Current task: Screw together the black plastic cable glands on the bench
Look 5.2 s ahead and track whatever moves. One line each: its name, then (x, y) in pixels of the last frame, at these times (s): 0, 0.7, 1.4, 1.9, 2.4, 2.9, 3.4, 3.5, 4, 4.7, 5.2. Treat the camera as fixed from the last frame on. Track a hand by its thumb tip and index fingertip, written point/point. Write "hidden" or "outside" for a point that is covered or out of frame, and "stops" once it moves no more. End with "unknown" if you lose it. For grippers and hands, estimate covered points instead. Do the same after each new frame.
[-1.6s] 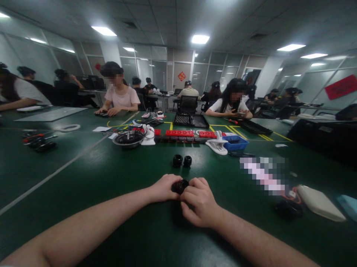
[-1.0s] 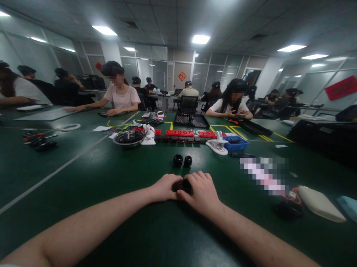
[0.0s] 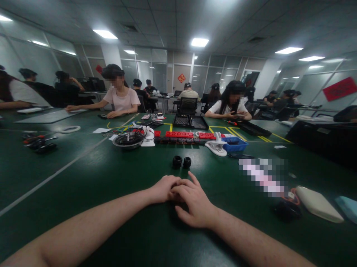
black cable gland body: hidden (180, 189) (182, 190) (182, 190) (179, 188) (179, 187) (177, 216) (190, 231) (300, 259) (281, 202) (280, 202)
black cable gland cap nut: hidden (185, 187) (202, 171) (199, 188) (196, 188) (194, 189) stops
left hand: (238, 197)/(239, 187) (240, 199)/(239, 185) (240, 201)/(239, 186) (239, 200)/(238, 187) (240, 196)/(236, 183) (234, 182)/(235, 165) (232, 172)/(234, 166) (234, 173)/(235, 167) (239, 179)/(238, 171) (239, 182)/(238, 173) (239, 183)/(238, 172)
right hand: (234, 209)/(227, 195) (238, 195)/(236, 181) (253, 171)/(256, 154) (255, 194)/(248, 173) (251, 196)/(248, 177) (236, 191)/(232, 177) (238, 227)/(233, 211) (253, 245)/(245, 226) outside outside outside

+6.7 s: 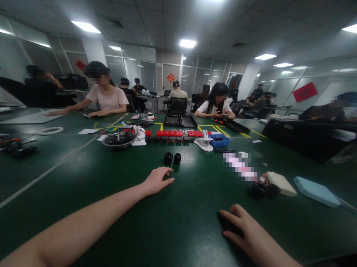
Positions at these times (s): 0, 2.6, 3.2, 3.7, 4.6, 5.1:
black cable gland with cap: (168, 158) (168, 158) (163, 160) (146, 175) (175, 204) (184, 195)
left hand: (229, 176)/(228, 169) (229, 177)/(229, 168) (228, 174)/(222, 182) (230, 199)/(221, 198) (227, 208)/(223, 186) (233, 209)/(231, 194)
right hand: (285, 229)/(275, 213) (292, 158)/(293, 150) (222, 155)/(220, 148) (208, 169)/(205, 160) (233, 207)/(229, 191) (231, 205)/(230, 183)

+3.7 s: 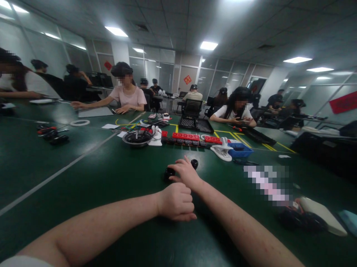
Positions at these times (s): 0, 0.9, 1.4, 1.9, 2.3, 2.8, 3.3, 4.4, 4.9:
black cable gland with cap: (170, 174) (197, 213) (203, 203) (203, 198) (201, 199) (198, 198) (201, 197) (197, 195) (201, 195)
left hand: (253, 216)/(240, 210) (247, 224)/(241, 196) (251, 225)/(248, 205) (253, 219)/(250, 200) (250, 219)/(249, 201) (248, 214)/(249, 201) (253, 217)/(247, 198) (250, 210)/(252, 198) (251, 215)/(248, 198)
right hand: (226, 175)/(223, 164) (254, 225)/(249, 204) (252, 222)/(251, 196) (249, 208)/(254, 197) (259, 214)/(248, 200) (259, 228)/(253, 228) (258, 206)/(260, 198) (250, 225)/(245, 216) (263, 218)/(260, 216)

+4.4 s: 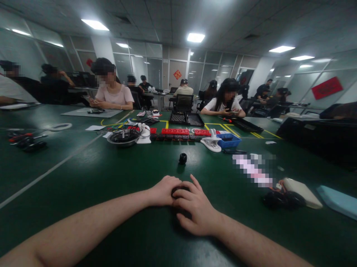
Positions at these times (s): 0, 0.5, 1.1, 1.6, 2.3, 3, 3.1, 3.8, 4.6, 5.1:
right hand: (235, 217)/(229, 209) (245, 209)/(243, 207) (238, 195)/(240, 187) (237, 206)/(229, 194) (236, 223)/(225, 208) (237, 196)/(243, 187) (236, 195)/(241, 188) (238, 211)/(230, 208) (243, 191)/(245, 184) (240, 191)/(235, 186)

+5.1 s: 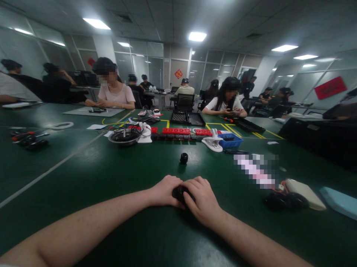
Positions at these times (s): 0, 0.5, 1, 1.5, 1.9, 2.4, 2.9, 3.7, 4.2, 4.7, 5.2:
left hand: (241, 207)/(239, 190) (237, 204)/(239, 193) (237, 210)/(240, 193) (239, 211)/(242, 194) (237, 217)/(241, 194) (240, 209)/(240, 192) (238, 204)/(239, 194) (239, 208)/(236, 191) (239, 207)/(236, 190) (237, 204)/(234, 192) (237, 203)/(236, 190)
right hand: (241, 191)/(236, 186) (233, 207)/(228, 195) (243, 210)/(231, 197) (244, 218)/(233, 207) (249, 206)/(245, 200) (234, 201)/(238, 190) (236, 216)/(228, 209) (249, 206)/(244, 204) (241, 193)/(242, 188) (238, 202)/(232, 192) (239, 215)/(237, 217)

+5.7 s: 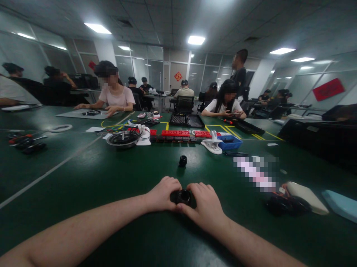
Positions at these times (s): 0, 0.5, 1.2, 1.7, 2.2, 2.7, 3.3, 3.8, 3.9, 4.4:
right hand: (236, 204)/(244, 193) (240, 206)/(232, 189) (235, 218)/(235, 218) (237, 201)/(245, 192) (243, 202)/(235, 192) (251, 203)/(235, 200) (239, 198)/(247, 191) (242, 203)/(237, 190) (244, 203)/(235, 191) (235, 206)/(232, 193)

